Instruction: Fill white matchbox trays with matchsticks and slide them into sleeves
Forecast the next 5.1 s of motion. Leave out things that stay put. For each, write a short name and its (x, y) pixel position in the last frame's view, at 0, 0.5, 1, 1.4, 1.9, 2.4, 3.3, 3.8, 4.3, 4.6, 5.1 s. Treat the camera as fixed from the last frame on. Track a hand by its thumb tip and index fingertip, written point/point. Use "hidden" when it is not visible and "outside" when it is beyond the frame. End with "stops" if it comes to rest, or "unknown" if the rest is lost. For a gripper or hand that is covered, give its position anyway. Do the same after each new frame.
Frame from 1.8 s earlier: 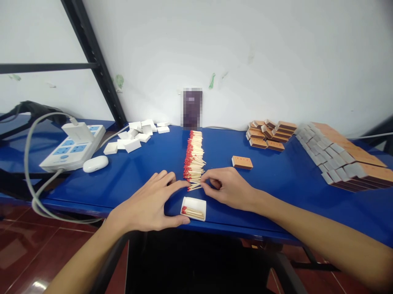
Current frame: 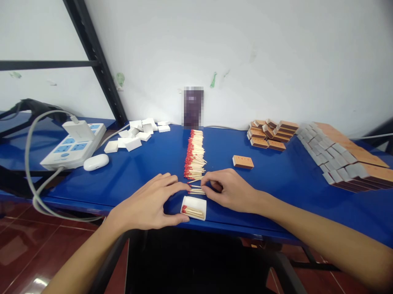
left hand: (188, 218)/(190, 191) (189, 218)/(192, 191) (189, 218)/(194, 192) (188, 218)/(192, 187) (187, 217)/(197, 196) (188, 218)/(193, 187) (186, 218)/(187, 184) (188, 219)/(190, 186) stops
right hand: (207, 187)/(204, 191) (206, 191)/(203, 194) (206, 190)/(202, 193) (205, 193)/(202, 187) (205, 184)/(201, 187) (204, 189)/(197, 192) (203, 189)/(194, 191) (204, 190)/(195, 192) (205, 181)/(199, 183) stops

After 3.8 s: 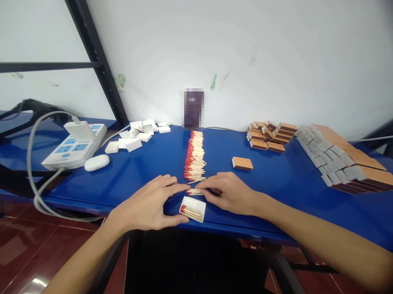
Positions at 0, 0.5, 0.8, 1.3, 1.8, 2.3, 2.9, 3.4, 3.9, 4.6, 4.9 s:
left hand: (187, 220)/(190, 187) (188, 220)/(193, 186) (189, 220)/(192, 186) (188, 219)/(192, 185) (187, 219)/(192, 186) (187, 219)/(190, 195) (186, 220)/(190, 198) (185, 222)/(183, 203) stops
right hand: (204, 191)/(194, 193) (205, 182)/(199, 184) (204, 181)/(199, 185) (204, 182)/(199, 184) (204, 183)/(201, 184) (205, 185)/(203, 187) (212, 183)/(205, 184) (208, 186)/(203, 184) (201, 191)/(196, 185) (196, 191)/(195, 194) (199, 193)/(195, 195)

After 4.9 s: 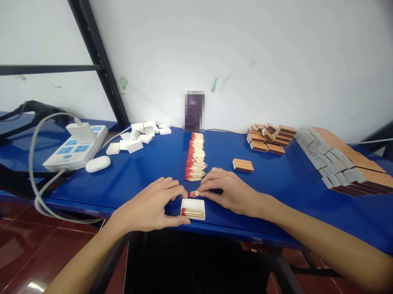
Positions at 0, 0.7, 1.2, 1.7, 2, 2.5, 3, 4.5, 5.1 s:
bunch of red-tipped matchsticks: (196, 194) (198, 193) (199, 191) (198, 192) (193, 204) (192, 203) (193, 205) hidden hidden
few red-tipped matchsticks: hidden hidden hidden hidden (197, 188) (197, 188) (197, 188) (202, 191) (204, 193)
right hand: (200, 195)/(196, 197) (202, 193)/(197, 195) (204, 191)/(197, 194) (202, 194)/(196, 195) (195, 206)/(191, 209) (201, 201)/(196, 200) (199, 199)/(199, 204) (208, 192)/(205, 188) (210, 193)/(214, 197)

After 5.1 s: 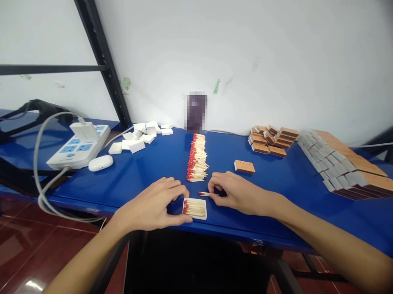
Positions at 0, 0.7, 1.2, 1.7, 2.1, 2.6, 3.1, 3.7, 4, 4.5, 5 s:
orange matchbox sleeve: (245, 167) (245, 167) (245, 167) (245, 167) (245, 167) (243, 167) (247, 179) stops
few red-tipped matchsticks: (206, 194) (194, 201) hidden hidden hidden hidden hidden hidden hidden hidden hidden
bunch of red-tipped matchsticks: hidden hidden hidden hidden hidden hidden hidden (195, 181) (194, 183) (196, 186) (197, 189)
left hand: (192, 218)/(185, 204) (195, 217)/(184, 203) (195, 219)/(184, 205) (195, 218)/(184, 203) (194, 218)/(184, 203) (193, 214)/(185, 201) (193, 210)/(185, 199) (191, 214)/(186, 199) (189, 217)/(186, 200) (188, 218)/(186, 202) (186, 223)/(186, 204)
right hand: (211, 194)/(215, 198) (198, 201)/(200, 205) (196, 203)/(199, 202) (200, 198)/(200, 198) (204, 191)/(203, 194) (248, 173)/(244, 166) (240, 184)/(241, 175) (203, 182)/(203, 183) (201, 185)/(200, 187) (206, 186)/(207, 191) (210, 193)/(211, 198)

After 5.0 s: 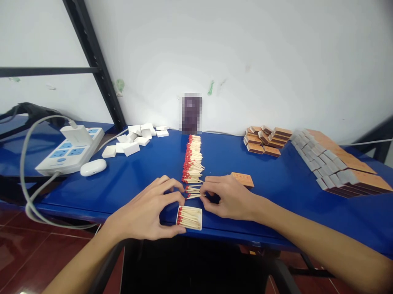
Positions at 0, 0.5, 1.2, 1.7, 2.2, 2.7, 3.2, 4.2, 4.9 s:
white matchbox tray: (189, 217) (190, 225) (190, 221) (191, 216) stops
left hand: (182, 228)/(182, 208) (183, 241)/(185, 216) (183, 234)/(179, 213) (184, 230)/(185, 205) (186, 231)/(191, 201) (185, 231)/(189, 196) (186, 230)/(187, 190) (186, 231)/(187, 193) (187, 230)/(189, 186)
right hand: (206, 196)/(207, 200) (208, 201)/(210, 203) (202, 198)/(202, 202) (203, 196)/(205, 200) (203, 196)/(205, 200) (203, 195)/(205, 199) (203, 196)/(200, 201) (203, 197)/(198, 201) (202, 193)/(197, 194)

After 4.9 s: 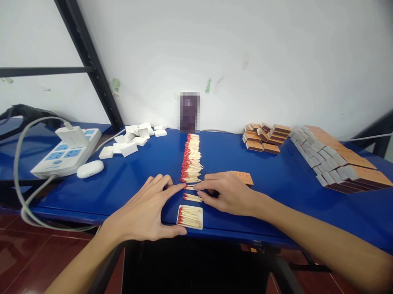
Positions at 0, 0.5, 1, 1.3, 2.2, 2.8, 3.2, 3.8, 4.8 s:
left hand: (186, 231)/(187, 186) (186, 232)/(187, 187) (186, 231)/(187, 185) (186, 231)/(187, 186) (185, 231)/(188, 187) (183, 225)/(182, 209) (184, 222)/(182, 206) (184, 222)/(183, 205) (186, 219)/(182, 204)
right hand: (201, 192)/(195, 193) (200, 192)/(199, 195) (200, 193)/(191, 189) (199, 189)/(193, 186) (197, 195)/(194, 190) (194, 198)/(195, 196) (196, 194)/(197, 196) (196, 194)/(198, 197) (199, 192)/(198, 195)

